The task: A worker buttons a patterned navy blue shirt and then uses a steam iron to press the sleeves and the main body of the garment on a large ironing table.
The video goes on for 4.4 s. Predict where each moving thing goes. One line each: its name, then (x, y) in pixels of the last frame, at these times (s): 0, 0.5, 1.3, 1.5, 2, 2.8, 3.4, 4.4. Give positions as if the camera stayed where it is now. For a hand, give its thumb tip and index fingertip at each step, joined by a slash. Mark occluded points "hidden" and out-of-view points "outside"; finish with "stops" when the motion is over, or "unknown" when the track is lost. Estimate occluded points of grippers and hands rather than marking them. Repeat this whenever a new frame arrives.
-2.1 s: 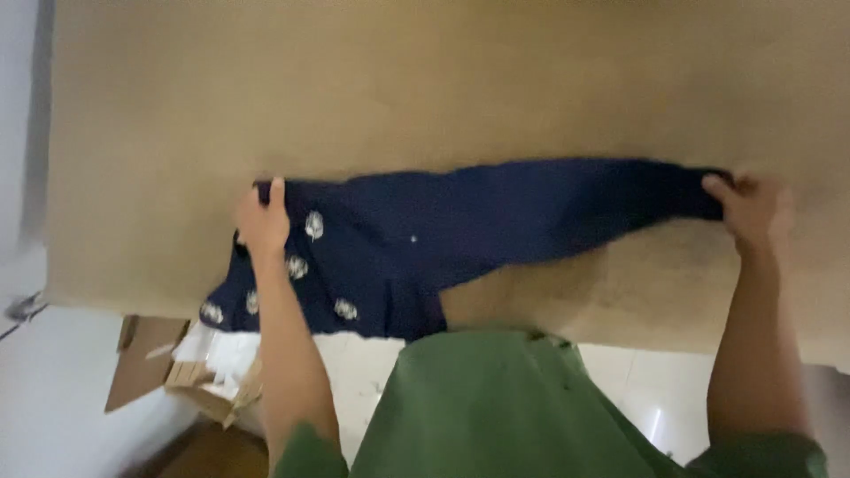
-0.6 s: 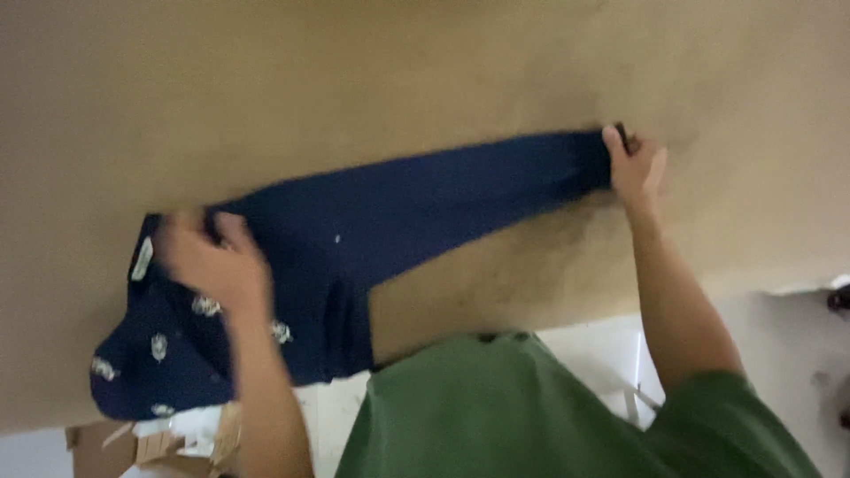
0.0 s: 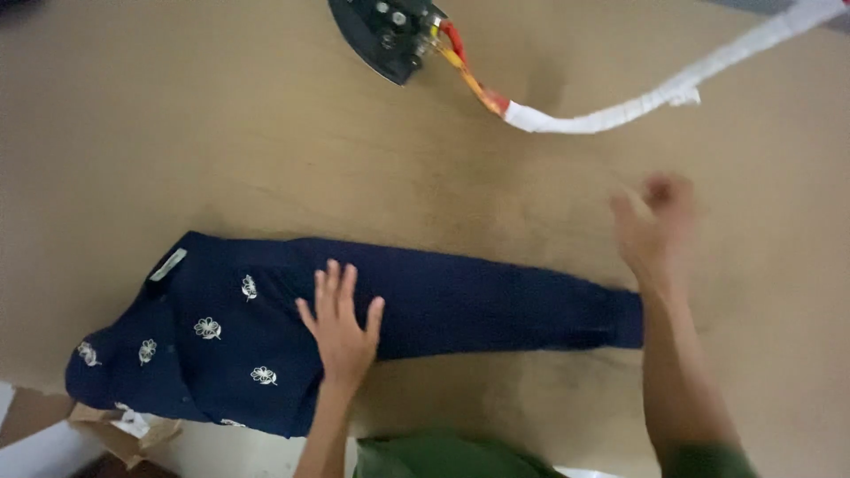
black steam iron with hose: (388, 29) (386, 46) (633, 332) (622, 315) (616, 320) (410, 356) (379, 309) (336, 275)
left hand: (379, 302)/(351, 269) (381, 346)/(370, 324) (422, 360)/(424, 333) (372, 357)/(394, 337) (343, 362)/(359, 338) (316, 357)/(309, 329) (214, 227)/(212, 254) (268, 244)/(256, 196)
right hand: (620, 197)/(646, 188) outside/(379, 17) (609, 288)/(645, 312) (608, 287)/(637, 285) (600, 298)/(648, 311) (358, 358)/(398, 337) (333, 312)/(381, 305) (277, 302)/(321, 275)

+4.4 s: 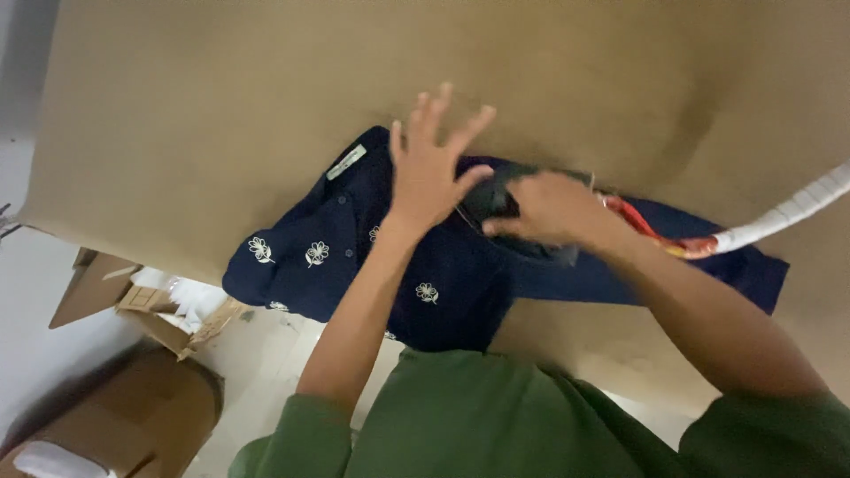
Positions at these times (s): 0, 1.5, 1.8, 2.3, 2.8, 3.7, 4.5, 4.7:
navy blue shirt with white flowers: (422, 266) (610, 321) (588, 290) outside outside (761, 347) (778, 332) (783, 341)
black steam iron with hose: (525, 212) (839, 188) outside outside outside outside outside (844, 187)
left hand: (497, 169)/(487, 112) (535, 315)/(535, 273) (647, 402)/(683, 381) outside/(492, 468) (440, 377)/(453, 349) (314, 197)/(307, 217) (339, 181)/(330, 200) (348, 194)/(337, 213)
right hand: (483, 231)/(519, 211) outside (694, 346)/(676, 322) unknown

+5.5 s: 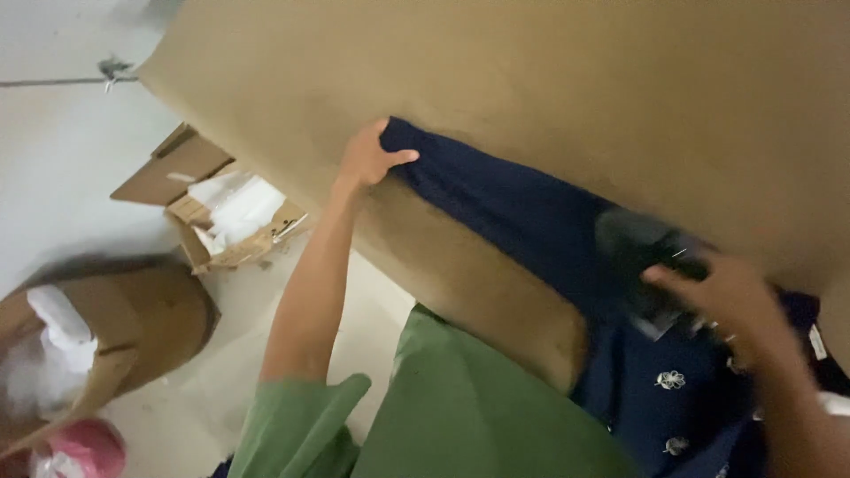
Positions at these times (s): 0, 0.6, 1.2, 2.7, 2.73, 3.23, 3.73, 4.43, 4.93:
navy blue shirt with white flowers: (677, 372) (677, 372) (677, 372) (677, 372) (677, 372) (677, 372) (588, 383) (458, 430) (463, 426)
black steam iron with hose: (653, 272) (520, 265) (381, 164) (564, 283) (580, 278) (652, 206) (761, 165) stops
left hand: (415, 154)/(385, 122) (388, 174)/(383, 117) (288, 146)/(275, 126) (401, 176)/(425, 156) (401, 175)/(425, 155) (378, 234)/(385, 220) (489, 258)/(485, 258) (221, 339)/(247, 332) (199, 170)/(199, 166)
right hand: (645, 271)/(681, 279) (485, 257)/(515, 254) (338, 152)/(368, 145) (528, 275)/(558, 271) (545, 262)/(574, 262) (635, 165)/(684, 153) (700, 317)/(708, 308) unknown

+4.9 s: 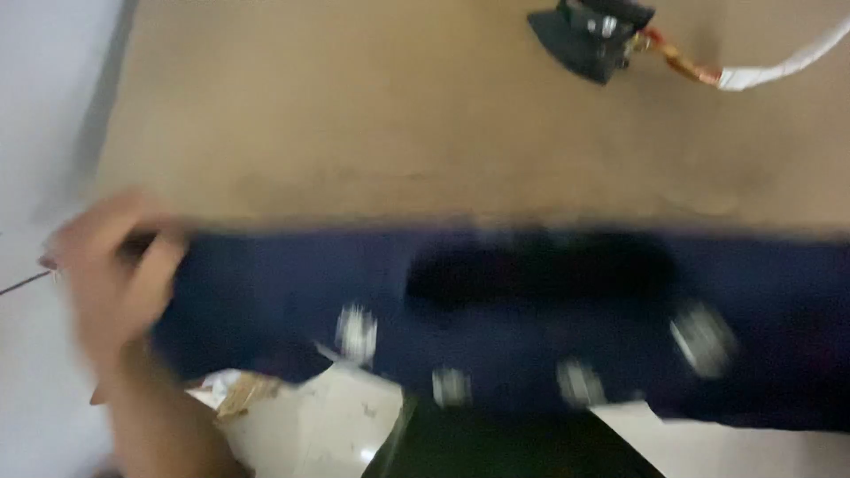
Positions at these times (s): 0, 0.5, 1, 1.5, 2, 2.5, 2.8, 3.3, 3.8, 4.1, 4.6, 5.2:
navy blue shirt with white flowers: (505, 339) (476, 238) (467, 229) (466, 228) (476, 231) (484, 205) (482, 210) (478, 210) (478, 210) (478, 210) (478, 210) (467, 224)
black steam iron with hose: (591, 33) (591, 33) (591, 33) (591, 33) (591, 33) (591, 33) (591, 33) (591, 33) (522, 65) (494, 62) (478, 27) (493, 170)
left hand: (178, 242)/(176, 238) (297, 165)/(271, 153) (211, 185)/(208, 165) (310, 287)/(300, 287) (315, 277)/(307, 277) (416, 165)/(404, 148) (466, 129)/(458, 108) (455, 91)/(451, 69) (452, 99)/(440, 100) (440, 81)/(428, 85) (481, 146)/(479, 120) (486, 142)/(478, 135)
right hand: (749, 171)/(794, 187) (679, 217)/(711, 198) (790, 241)/(801, 237) (626, 307)/(629, 310) (638, 310)/(654, 307) (570, 172)/(582, 159) (505, 126)/(507, 108) (537, 54)/(536, 28) (506, 40)/(530, 53) (470, 42)/(501, 57) (461, 6)/(488, 31) (478, 156)/(502, 162)

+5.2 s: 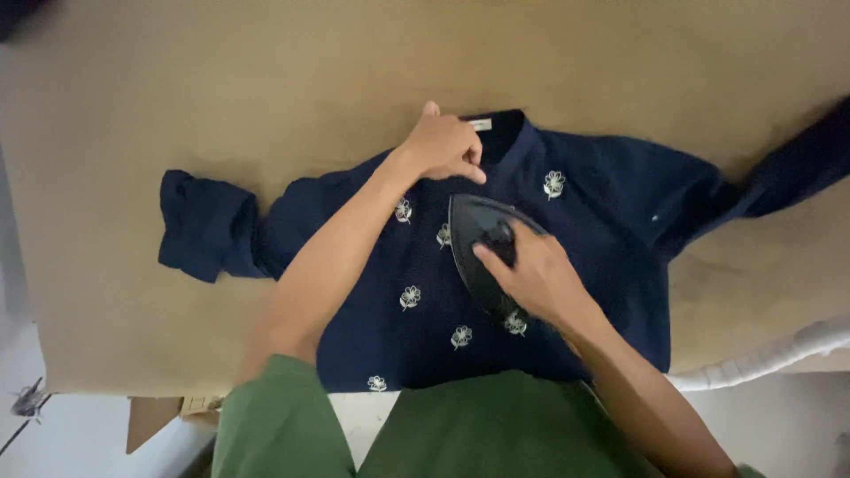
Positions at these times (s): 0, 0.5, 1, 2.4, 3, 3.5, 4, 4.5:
navy blue shirt with white flowers: (471, 303) (473, 293) (473, 293) (473, 293) (474, 281) (485, 290) stops
black steam iron with hose: (498, 255) (509, 248) (424, 208) (396, 316) (601, 342) (705, 302) (567, 215) (588, 325)
left hand: (483, 181)/(472, 170) (403, 142)/(383, 128) (381, 137)/(365, 135) (296, 351)/(282, 338) (693, 235)/(689, 217) (628, 159)/(619, 135) (564, 126)/(551, 117) (561, 122)/(546, 113)
right hand: (477, 247)/(508, 235) (464, 250)/(502, 236) (361, 231)/(392, 213) (352, 373)/(372, 339) (608, 367)/(627, 347) (736, 308)/(749, 307) (558, 215)/(581, 205) (589, 347)/(606, 332)

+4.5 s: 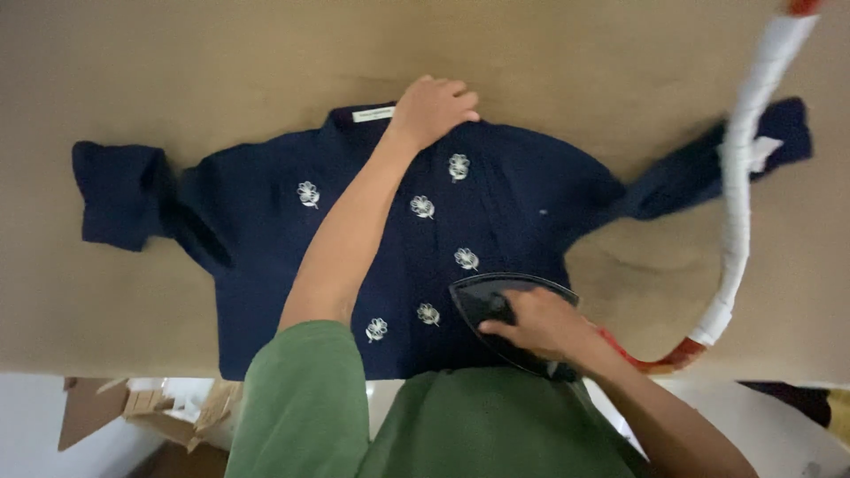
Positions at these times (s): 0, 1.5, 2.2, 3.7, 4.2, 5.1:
navy blue shirt with white flowers: (405, 272) (415, 309) (407, 342) (423, 380) (431, 394) (434, 385)
black steam iron with hose: (515, 319) (682, 430) (682, 430) (682, 430) (682, 430) (673, 437)
left hand: (474, 115)/(461, 106) (245, 132)/(228, 122) (504, 472)/(500, 441) (582, 474)/(593, 467) outside outside
right hand: (482, 324)/(505, 313) (566, 97)/(578, 94) (673, 286)/(673, 284) outside/(611, 469) (616, 476)/(605, 472) outside/(718, 473)

